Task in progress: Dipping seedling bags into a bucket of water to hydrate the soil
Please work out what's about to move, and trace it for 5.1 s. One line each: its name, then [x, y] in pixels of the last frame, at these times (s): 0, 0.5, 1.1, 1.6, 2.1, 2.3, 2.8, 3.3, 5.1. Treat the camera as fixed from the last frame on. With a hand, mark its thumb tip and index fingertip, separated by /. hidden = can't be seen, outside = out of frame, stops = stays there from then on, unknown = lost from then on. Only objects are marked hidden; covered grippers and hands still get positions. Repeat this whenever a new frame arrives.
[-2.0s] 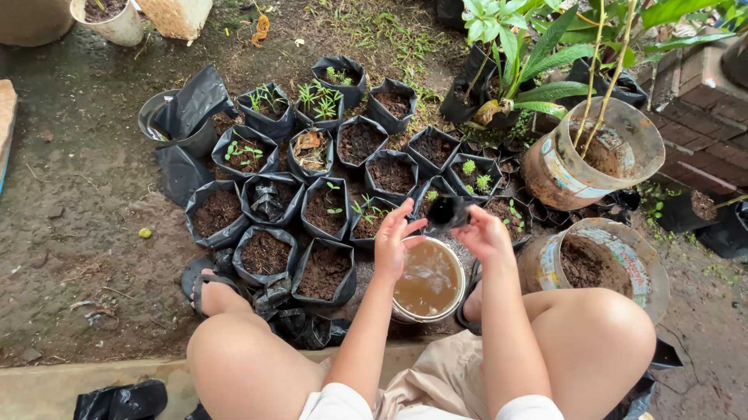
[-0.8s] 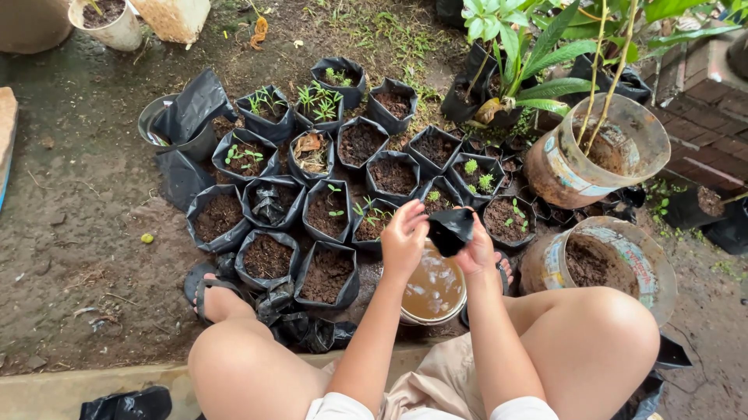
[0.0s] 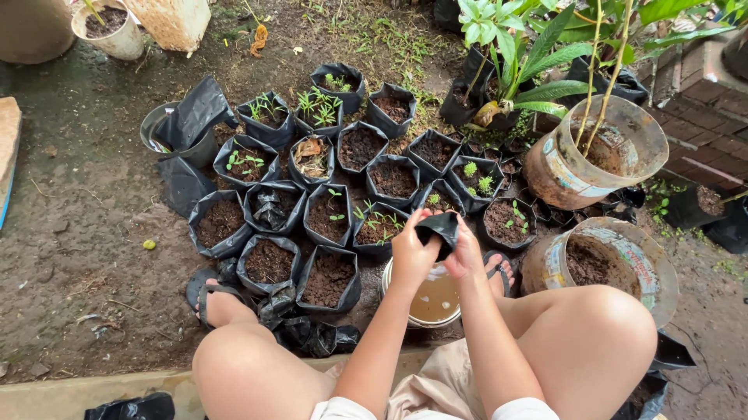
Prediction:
small black plastic seedling bag: [437, 231] [440, 214] [446, 221] [429, 243] [427, 229] [424, 236] [427, 237] [429, 233] outside
left hand: [441, 235]/[424, 207] [426, 226]/[408, 198] [429, 236]/[428, 208] [412, 229]/[433, 223] [416, 226]/[421, 224] [423, 237]/[428, 228] [396, 229]/[417, 222] [398, 230]/[402, 223] outside

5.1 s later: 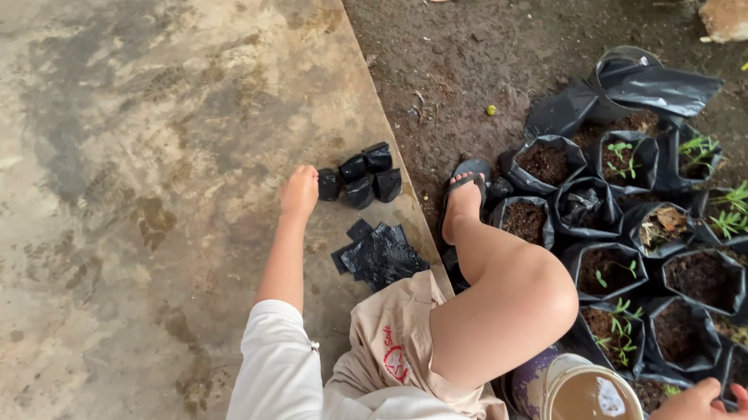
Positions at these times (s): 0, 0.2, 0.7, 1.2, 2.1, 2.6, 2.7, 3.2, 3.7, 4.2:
small crumpled black plastic seedling bag: hidden hidden hidden hidden [487, 320] [609, 401] [605, 395] [593, 390] [582, 385] [578, 386]
left hand: [314, 178]/[316, 182] [319, 181]/[316, 174] [440, 309]/[441, 317] [472, 340]/[467, 345] [540, 222]/[566, 213] [626, 396]/[624, 379] [609, 397]/[613, 377] [624, 386]/[593, 389] [618, 378]/[593, 376] [604, 377]/[586, 381]

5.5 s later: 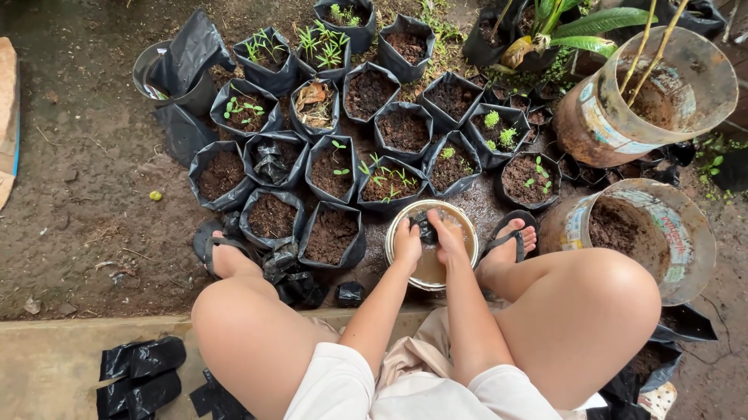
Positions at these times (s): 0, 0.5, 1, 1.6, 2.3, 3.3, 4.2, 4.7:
small crumpled black plastic seedling bag: [424, 229] [422, 226] [432, 229] [431, 233] [438, 244] [441, 226] stops
left hand: [416, 223]/[410, 217] [417, 234]/[411, 218] [431, 228]/[427, 225] [424, 233]/[427, 238] [432, 235]/[429, 234] [444, 227]/[434, 224] [431, 234]/[431, 239] [434, 235]/[433, 226]
right hand: [428, 205]/[430, 213] [419, 218]/[428, 219] [433, 218]/[435, 215] [440, 217]/[443, 221] [445, 223]/[443, 234] [444, 222]/[445, 218] [435, 230]/[444, 218] [435, 229]/[442, 216]

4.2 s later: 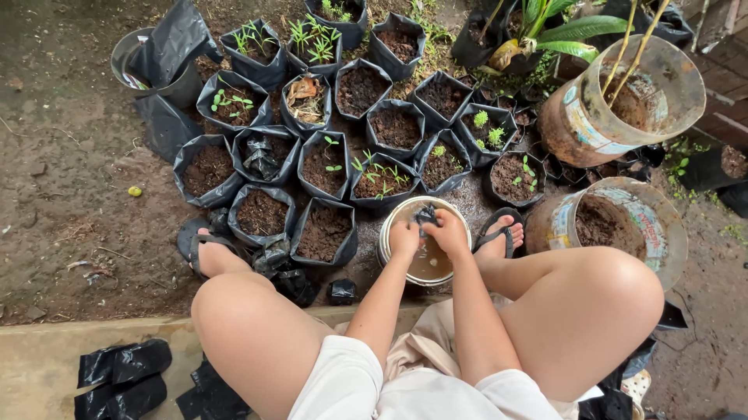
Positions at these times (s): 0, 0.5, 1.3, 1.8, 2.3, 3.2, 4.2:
small crumpled black plastic seedling bag: [427, 218] [424, 220] [428, 233] [426, 233] [430, 231] [427, 225] [427, 220]
left hand: [418, 227]/[418, 233] [421, 229]/[420, 220] [409, 229]/[411, 235] [416, 233]/[416, 238] [413, 230]/[415, 235] [416, 222]/[417, 220] [419, 222]/[411, 218]
right hand: [421, 224]/[430, 212] [423, 222]/[429, 210] [436, 216]/[434, 227] [434, 217]/[436, 222] [440, 213]/[442, 220] [434, 212]/[436, 219] [441, 216]/[443, 213]

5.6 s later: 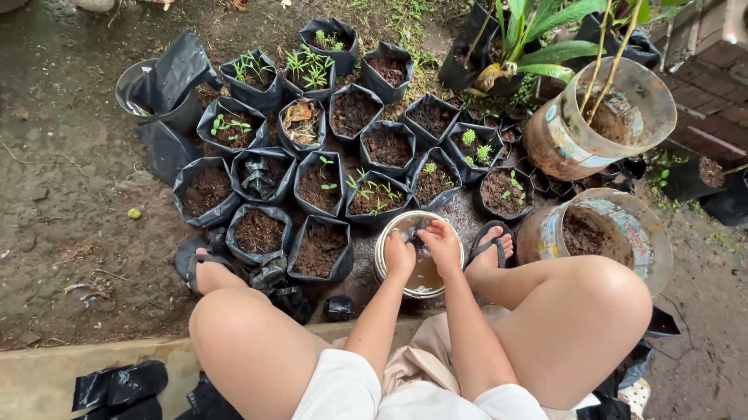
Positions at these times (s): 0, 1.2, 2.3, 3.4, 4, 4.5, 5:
left hand: [408, 243]/[405, 240] [403, 241]/[401, 233] [395, 223]/[398, 226] [391, 225]/[395, 229] stops
right hand: [421, 232]/[433, 221] [409, 243]/[421, 252] [393, 253]/[397, 258] [398, 246]/[401, 255] [398, 244]/[398, 253] [399, 238]/[398, 243] [396, 238]/[399, 251]

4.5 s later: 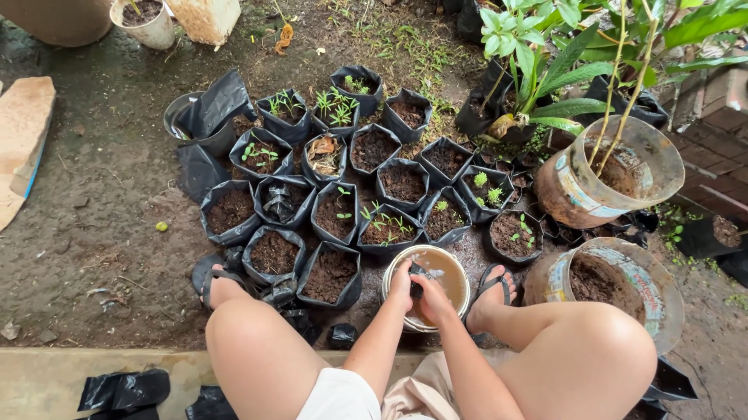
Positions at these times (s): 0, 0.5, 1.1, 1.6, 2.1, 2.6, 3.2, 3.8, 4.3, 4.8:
left hand: [399, 258]/[404, 263] [397, 258]/[402, 264] [396, 260]/[402, 266] [394, 260]/[400, 268] [395, 264]/[402, 273] [402, 258]/[402, 263] [396, 259]/[399, 261] [402, 261]/[411, 265] [407, 259]/[406, 261] [415, 264]/[401, 259]
right hand: [407, 272]/[405, 276] [404, 272]/[406, 285] [426, 264]/[424, 269] [417, 272]/[419, 272] [423, 272]/[432, 274] [419, 261]/[422, 265] [411, 267]/[412, 271] [428, 258]/[422, 261] [419, 267]/[414, 272] [414, 275]/[412, 273]

